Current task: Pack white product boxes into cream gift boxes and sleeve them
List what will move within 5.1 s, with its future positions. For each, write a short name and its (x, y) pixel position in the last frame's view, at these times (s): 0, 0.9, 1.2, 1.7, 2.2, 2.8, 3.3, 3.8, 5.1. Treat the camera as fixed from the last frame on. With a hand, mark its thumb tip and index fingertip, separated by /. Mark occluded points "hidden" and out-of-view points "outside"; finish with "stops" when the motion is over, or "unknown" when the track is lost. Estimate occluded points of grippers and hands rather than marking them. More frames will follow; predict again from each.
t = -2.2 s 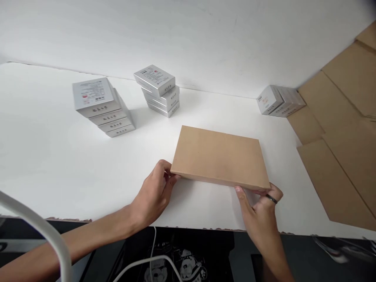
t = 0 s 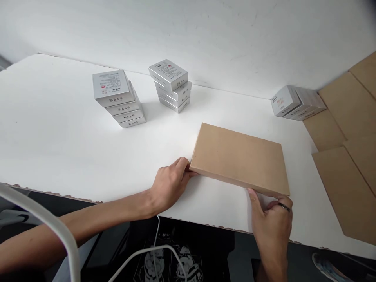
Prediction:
tan gift box with cream interior: (240, 159) (240, 159) (239, 158) (237, 155) (235, 152) (233, 151) (233, 155) (241, 147) (233, 143)
small white product box: (113, 88) (113, 88) (113, 88) (113, 88) (113, 88) (113, 88) (113, 88) (113, 88) (140, 84)
left hand: (190, 170)/(184, 174) (190, 171)/(182, 176) (191, 170)/(182, 175) (192, 170)/(185, 173) (190, 168)/(188, 171) (191, 168)/(188, 175) (196, 174)/(190, 181) (152, 109)/(141, 110) (174, 103)/(150, 58)
right hand: (249, 189)/(267, 202) (250, 189)/(258, 193) (250, 190)/(260, 190) (253, 189)/(266, 191) (255, 183)/(268, 191) (250, 179)/(264, 186) (255, 189)/(262, 189) (322, 189)/(313, 169) (251, 178)/(259, 161)

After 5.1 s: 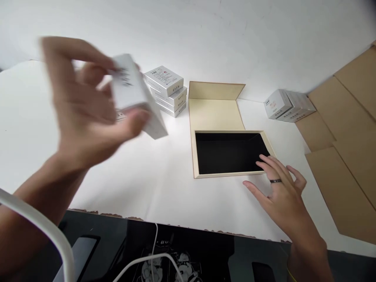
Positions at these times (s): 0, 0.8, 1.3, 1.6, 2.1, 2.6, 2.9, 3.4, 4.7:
small white product box: (136, 96) (214, 162) (208, 163) (208, 163) (208, 163) (208, 163) hidden hidden hidden
small white product box: (124, 112) (124, 112) (124, 112) (125, 110) (127, 107) (215, 154) (217, 157) (219, 156) (211, 161)
left hand: (170, 112)/(146, 70) (234, 160)/(228, 153) (131, 116)/(101, 92) unknown
right hand: (248, 182)/(255, 164) (241, 184)/(248, 169) (240, 181)/(248, 169) (240, 181)/(248, 170) (239, 182)/(249, 170) (239, 180)/(249, 169) (239, 180)/(249, 168) (240, 180)/(249, 168) (239, 181)/(250, 171)

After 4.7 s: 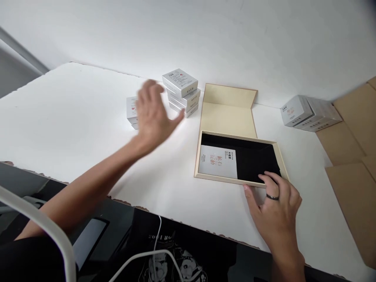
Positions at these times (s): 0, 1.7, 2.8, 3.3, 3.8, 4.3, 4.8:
small white product box: (133, 109) hidden (257, 171) (257, 171) (257, 171) (257, 171) hidden
small white product box: (136, 125) (136, 125) (138, 112) (129, 107) (219, 119) (240, 159) (265, 168)
right hand: (246, 186)/(258, 177) (246, 185)/(257, 175) (248, 190)/(271, 175) (244, 188)/(265, 175) (243, 187)/(267, 175) (258, 192)/(283, 183) (274, 200)/(296, 187)

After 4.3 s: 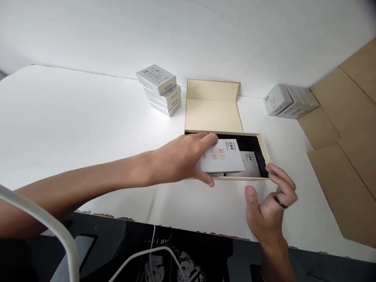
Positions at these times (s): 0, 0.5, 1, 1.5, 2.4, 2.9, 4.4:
tan gift box with cream interior: (224, 147) (224, 147) (224, 147) (224, 147) (228, 151) hidden (68, 128)
small white product box: (222, 157) (248, 163) (238, 169) (235, 173) (241, 173) hidden hidden
left hand: (213, 184)/(214, 151) (235, 198)/(244, 155) (202, 187)/(213, 157) (206, 196)/(215, 167) (214, 193)/(219, 160) (146, 174)/(145, 139) (64, 161)/(7, 147)
right hand: (245, 187)/(267, 176) (260, 194)/(278, 179) (226, 188)/(224, 171) (228, 191)/(224, 177) (228, 93)/(231, 91) unknown

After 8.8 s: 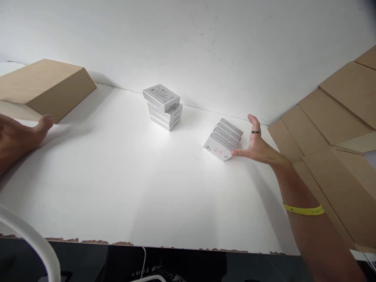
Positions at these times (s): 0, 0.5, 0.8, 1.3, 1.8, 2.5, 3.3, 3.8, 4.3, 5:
stack of white product boxes: (223, 139) (221, 141) (209, 132) (208, 112) (205, 112) stops
tan gift box with cream interior: (341, 200) (341, 200) (341, 200) (341, 200) (341, 200) (341, 200) (341, 200) hidden hidden (230, 175)
right hand: (227, 152)/(247, 116) (214, 144)/(214, 116) (207, 142)/(227, 113) (204, 129)/(213, 103) (201, 127)/(197, 108) (200, 126)/(197, 105) unknown

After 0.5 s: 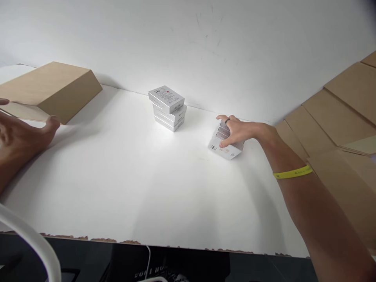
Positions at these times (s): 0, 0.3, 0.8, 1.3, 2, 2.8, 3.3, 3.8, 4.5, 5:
stack of white product boxes: (226, 141) (214, 133) (213, 112) (210, 112) stops
tan gift box with cream interior: (350, 196) (350, 196) (350, 196) (350, 196) (350, 196) (350, 196) hidden hidden (235, 175) (235, 175)
right hand: (219, 144)/(219, 117) (212, 142)/(232, 114) (209, 129)/(218, 104) (206, 128)/(201, 109) (204, 126)/(202, 105) unknown

